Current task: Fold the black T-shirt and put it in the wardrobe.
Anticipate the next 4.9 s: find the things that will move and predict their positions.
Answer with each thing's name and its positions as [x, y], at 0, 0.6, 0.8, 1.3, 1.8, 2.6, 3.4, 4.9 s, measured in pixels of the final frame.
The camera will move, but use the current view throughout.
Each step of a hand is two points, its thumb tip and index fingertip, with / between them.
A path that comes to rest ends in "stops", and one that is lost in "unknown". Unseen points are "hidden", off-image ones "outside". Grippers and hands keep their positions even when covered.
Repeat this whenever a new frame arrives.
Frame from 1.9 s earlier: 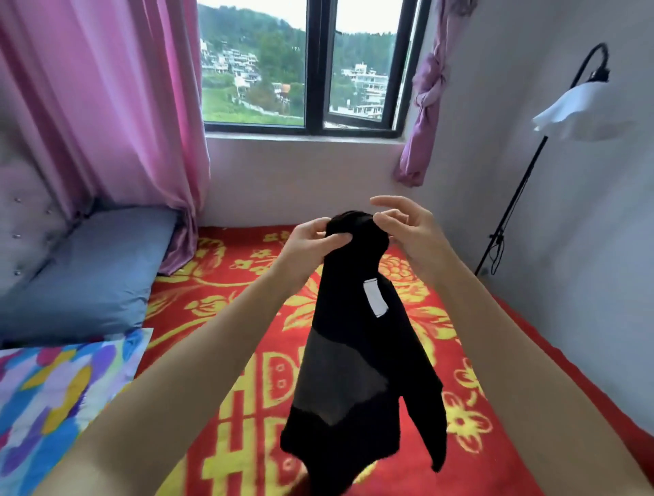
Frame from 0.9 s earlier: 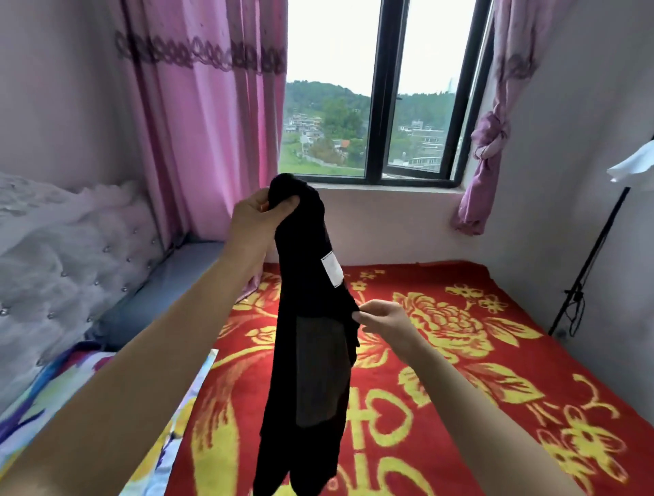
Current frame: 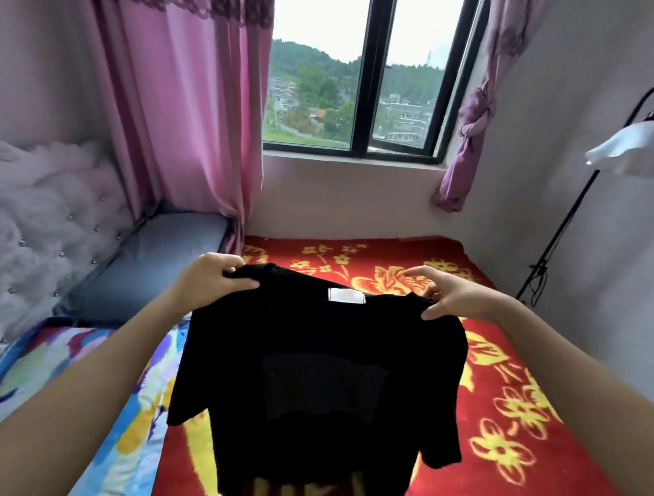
black T-shirt with grey square print: [322, 389] [316, 439] [334, 457] outside outside [324, 383] [314, 409] [313, 422]
left hand: [265, 281]/[246, 284] [248, 354]/[237, 339] [234, 326]/[238, 329] [263, 440]/[159, 414] [259, 372]/[255, 387] [274, 297]/[266, 302] [260, 493]/[230, 480] [273, 449]/[259, 428]
right hand: [421, 319]/[399, 282] [444, 396]/[449, 391] [476, 382]/[512, 387] [634, 386]/outside [482, 389]/[491, 393] [384, 306]/[387, 307] [392, 475]/[408, 464] [395, 418]/[406, 419]

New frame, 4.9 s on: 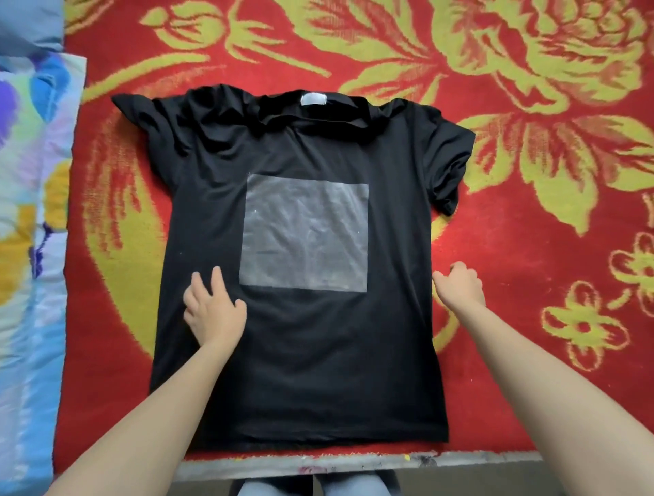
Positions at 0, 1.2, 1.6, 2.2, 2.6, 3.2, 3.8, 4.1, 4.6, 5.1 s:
black T-shirt with grey square print: [301, 266] [303, 258] [306, 258] [307, 256] [307, 247] [307, 244] [305, 239] [305, 238] [307, 246] [303, 233]
left hand: [236, 301]/[213, 269] [292, 225]/[299, 172] [296, 224]/[302, 171] [297, 209]/[305, 178] [252, 120]/[253, 97] [159, 112]/[128, 122] [98, 100]/[76, 91] [110, 131]/[113, 123] [105, 139]/[81, 135] [119, 108]/[126, 94]
right hand: [438, 272]/[454, 269] [536, 182]/[546, 168] [410, 141]/[416, 125] [358, 139]/[358, 128] [339, 162]/[348, 137] stops

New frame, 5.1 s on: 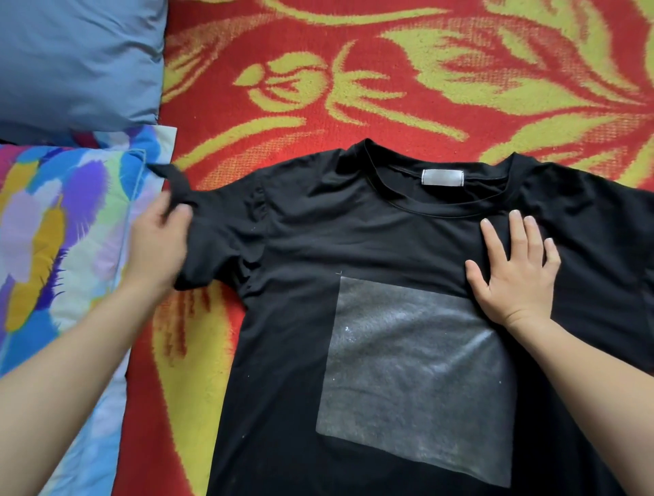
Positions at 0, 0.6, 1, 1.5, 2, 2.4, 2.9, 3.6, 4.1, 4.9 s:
black T-shirt with grey square print: [414, 394] [413, 395] [409, 413] [411, 415] [421, 433] [413, 422] [405, 415] [409, 384] [416, 370] [401, 449]
left hand: [191, 205]/[199, 189] [311, 281]/[295, 239] [378, 354]/[354, 318] [475, 464]/[439, 381] [455, 445]/[439, 392] [455, 442]/[439, 391] [348, 312]/[356, 308] [266, 187]/[273, 139] [276, 165]/[283, 162] [239, 392]/[254, 357]
right hand: [469, 257]/[486, 219] [468, 256]/[483, 220] [590, 250]/[610, 210] outside outside [505, 364]/[517, 304] [585, 283]/[585, 244] [558, 210]/[572, 153] [559, 207]/[566, 174] [610, 457]/[591, 411]

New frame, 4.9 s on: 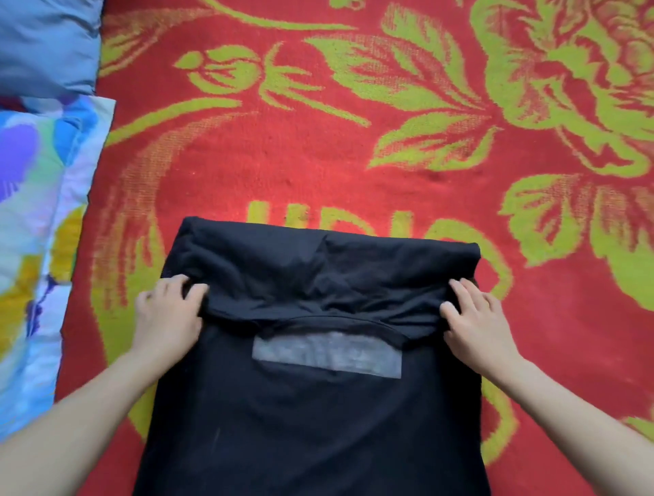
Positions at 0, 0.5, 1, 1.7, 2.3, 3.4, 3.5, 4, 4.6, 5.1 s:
black T-shirt with grey square print: [322, 363] [322, 367] [322, 369] [326, 417] [321, 417] [321, 465] [318, 461] [325, 472] outside [243, 440]
left hand: [182, 336]/[196, 305] [226, 296]/[250, 273] [185, 238]/[203, 237] [157, 318]/[152, 313] [193, 320]/[211, 271] outside/[242, 484] outside/[259, 481] outside/[279, 465] outside outside/[227, 475]
right hand: [465, 350]/[452, 318] [423, 303]/[434, 289] [480, 257]/[485, 261] [521, 336]/[523, 327] [469, 336]/[467, 303] outside [467, 494]/[483, 462] outside outside/[181, 495] outside

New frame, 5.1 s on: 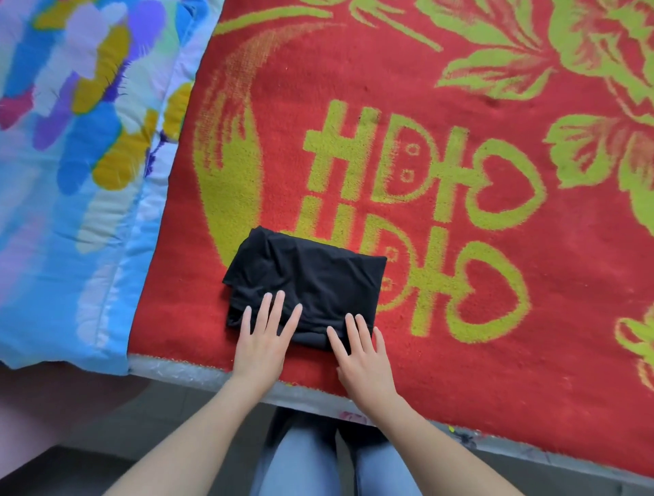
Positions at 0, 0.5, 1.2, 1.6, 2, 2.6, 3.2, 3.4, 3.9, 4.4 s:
black T-shirt with grey square print: [305, 288] [304, 289] [322, 305] [201, 451] outside outside outside outside outside outside
left hand: [267, 365]/[292, 307] [279, 359]/[294, 300] [277, 336]/[299, 308] outside/[179, 476] outside unknown
right hand: [348, 389]/[335, 333] [356, 358]/[330, 315] [395, 346]/[360, 310] [355, 411]/[266, 421] unknown

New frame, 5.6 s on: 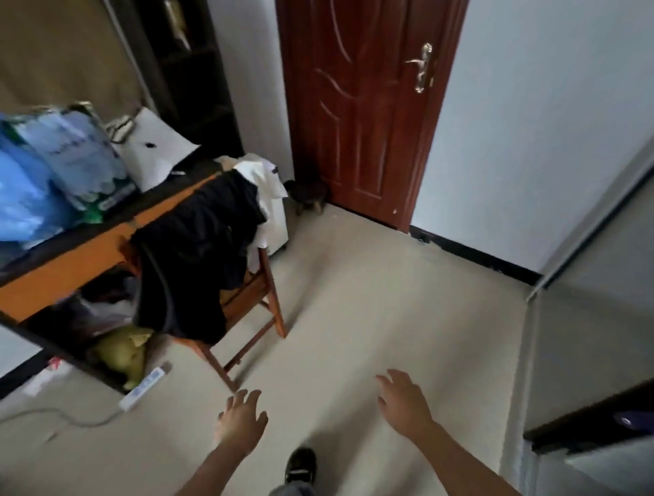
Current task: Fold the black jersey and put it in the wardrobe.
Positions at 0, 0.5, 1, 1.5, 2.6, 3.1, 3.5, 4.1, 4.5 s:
black jersey with red and white trim: [189, 256] [189, 256] [189, 256] [187, 257] [195, 258] [157, 217] [11, 325] outside outside
left hand: [264, 404]/[258, 380] [104, 383]/[92, 365] [95, 290]/[89, 270] [145, 231]/[137, 230] [152, 236]/[144, 225] [32, 186]/[38, 168] outside unknown
right hand: [378, 435]/[382, 401] [232, 333]/[225, 319] [200, 282]/[193, 264] [188, 214]/[212, 190] [194, 186]/[191, 185] [113, 114]/[104, 110] outside outside unknown

